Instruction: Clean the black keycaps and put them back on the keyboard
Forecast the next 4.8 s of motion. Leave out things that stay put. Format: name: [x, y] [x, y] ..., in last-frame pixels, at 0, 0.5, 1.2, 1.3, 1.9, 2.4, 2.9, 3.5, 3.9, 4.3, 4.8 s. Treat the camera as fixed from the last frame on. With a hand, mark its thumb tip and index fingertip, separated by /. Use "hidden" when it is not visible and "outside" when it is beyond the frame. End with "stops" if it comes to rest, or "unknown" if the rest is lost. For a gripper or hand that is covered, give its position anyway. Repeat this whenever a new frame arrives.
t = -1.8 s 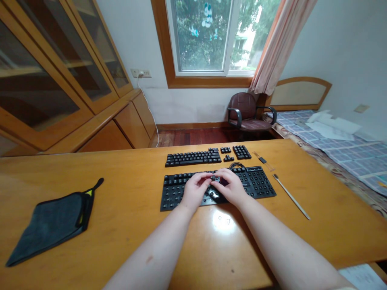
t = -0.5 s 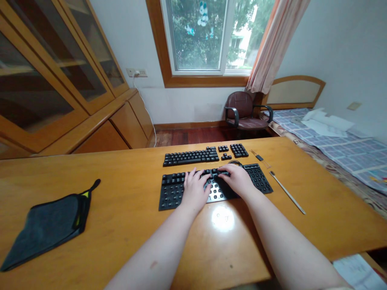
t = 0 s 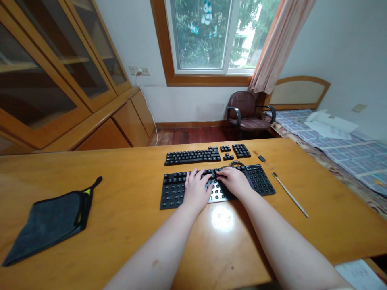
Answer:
black keyboard base: [216, 186] [216, 186] [216, 186] [216, 186] [216, 186] [208, 189] stops
left hand: [211, 185]/[212, 176] [211, 186]/[215, 175] [210, 186]/[216, 176] [210, 186]/[215, 176] [210, 184]/[211, 174] [204, 182]/[207, 177] [217, 187]/[222, 177] stops
right hand: [218, 177]/[216, 173] [220, 176]/[218, 178] [219, 177]/[219, 180] [218, 177]/[218, 180] [223, 175]/[224, 176] [217, 178]/[216, 180] [212, 151]/[213, 154] [207, 147]/[214, 144] stops

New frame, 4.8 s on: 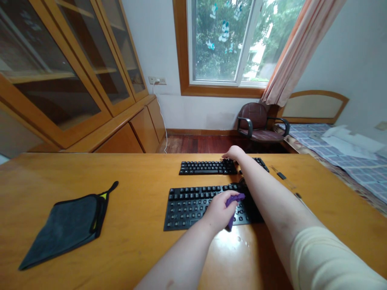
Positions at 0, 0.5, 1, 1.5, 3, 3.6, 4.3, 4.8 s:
purple cleaning cloth: [233, 206] [233, 206] [228, 198] [229, 199] [235, 196] [231, 198] [227, 197] [229, 201]
black keycap: hidden [225, 160] [236, 177] [234, 187] hidden hidden [235, 188] [236, 190]
left hand: [235, 203]/[241, 196] [236, 203]/[241, 195] [227, 191]/[225, 186] [229, 191]/[230, 185] [235, 197]/[230, 185] [233, 196]/[231, 190] [223, 185]/[224, 182] [230, 194]/[228, 189]
right hand: [222, 159]/[229, 157] [220, 160]/[227, 158] [236, 169]/[237, 171] [237, 190]/[234, 184] [235, 193]/[234, 191] [234, 197]/[233, 196] [238, 189]/[240, 187] [235, 193]/[238, 193]

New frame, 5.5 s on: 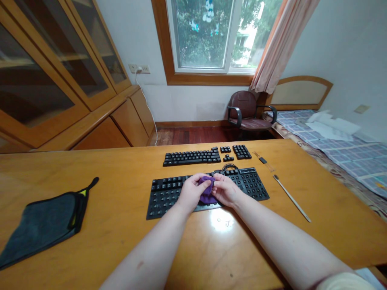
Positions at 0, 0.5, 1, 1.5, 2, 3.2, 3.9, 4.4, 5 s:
purple cleaning cloth: [207, 189] [207, 190] [206, 192] [204, 192] [207, 200] [207, 201] [207, 201] [208, 201] hidden
black keycap: [213, 181] [212, 181] [212, 179] [210, 176] [216, 173] stops
right hand: [212, 184]/[216, 181] [213, 183]/[217, 180] [215, 180]/[214, 177] [213, 182]/[210, 175] [218, 177]/[215, 170] [216, 181]/[211, 178] [216, 181]/[210, 178] [216, 181]/[214, 183] [215, 182]/[215, 185]

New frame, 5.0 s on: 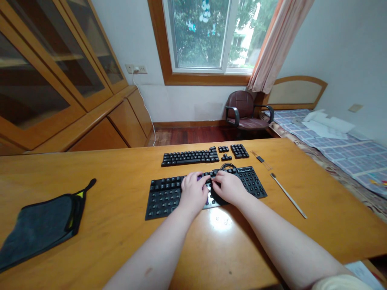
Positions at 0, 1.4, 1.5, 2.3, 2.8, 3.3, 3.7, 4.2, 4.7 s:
purple cleaning cloth: hidden [215, 212] [215, 205] [211, 190] [211, 191] [220, 195] [221, 187] [222, 189] [222, 191]
black keycap: [213, 148] [213, 148] [213, 148] [213, 144] [209, 141] [207, 179] [213, 181] stops
left hand: [204, 186]/[209, 177] [221, 191]/[223, 191] [222, 185]/[225, 187] [215, 147]/[214, 147] [210, 136]/[209, 136] [208, 181]/[206, 174] [213, 181]/[210, 177] [217, 184]/[214, 181] [216, 183]/[214, 180]
right hand: [213, 181]/[213, 184] [219, 197]/[213, 181] [219, 189]/[218, 186] [218, 190]/[216, 191] [221, 188]/[222, 191] [226, 183]/[227, 186] [222, 185]/[219, 183] [220, 182]/[222, 181] [219, 182]/[221, 179]

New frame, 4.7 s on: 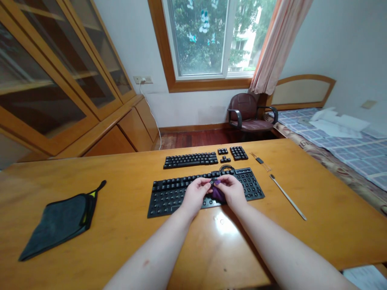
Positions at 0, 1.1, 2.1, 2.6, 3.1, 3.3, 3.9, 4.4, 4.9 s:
black keycap: [212, 182] [210, 181] [211, 185] [213, 183] [210, 181] [209, 180] [205, 178] [209, 181] [210, 183]
left hand: [212, 184]/[211, 182] [210, 186]/[207, 176] [213, 190]/[212, 180] [211, 187]/[212, 181] [215, 191]/[215, 186] [216, 191]/[214, 186] [207, 181]/[204, 176] [210, 185]/[206, 178] [214, 189]/[211, 178]
right hand: [216, 182]/[218, 181] [217, 181]/[217, 178] [214, 184]/[214, 181] [221, 176]/[215, 176] [215, 182]/[214, 172] [216, 181]/[215, 172] [229, 174]/[221, 173] [221, 177]/[221, 175] [215, 183]/[216, 181]

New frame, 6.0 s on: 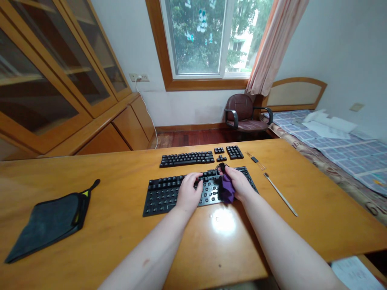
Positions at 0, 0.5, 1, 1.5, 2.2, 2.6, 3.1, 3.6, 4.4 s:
black keyboard base: [201, 189] [201, 189] [201, 189] [201, 189] [201, 189] [201, 189] [201, 189] [200, 190] [173, 199]
black keycap: [201, 176] [211, 174] [211, 174] [213, 173] [214, 174] [214, 173] [213, 173] [213, 173] hidden
left hand: [200, 182]/[203, 175] [206, 187]/[207, 174] [206, 187]/[208, 176] [206, 187]/[208, 177] [207, 188]/[210, 178] [208, 189]/[210, 178] [210, 190]/[210, 179] [211, 191]/[207, 176] [207, 188]/[199, 173]
right hand: [226, 167]/[219, 171] [218, 175]/[214, 172] [215, 177]/[212, 174] [215, 178]/[212, 175] [215, 179]/[213, 180] [218, 177]/[216, 178] [216, 178]/[217, 182] [237, 166]/[239, 167] [222, 173]/[223, 177]

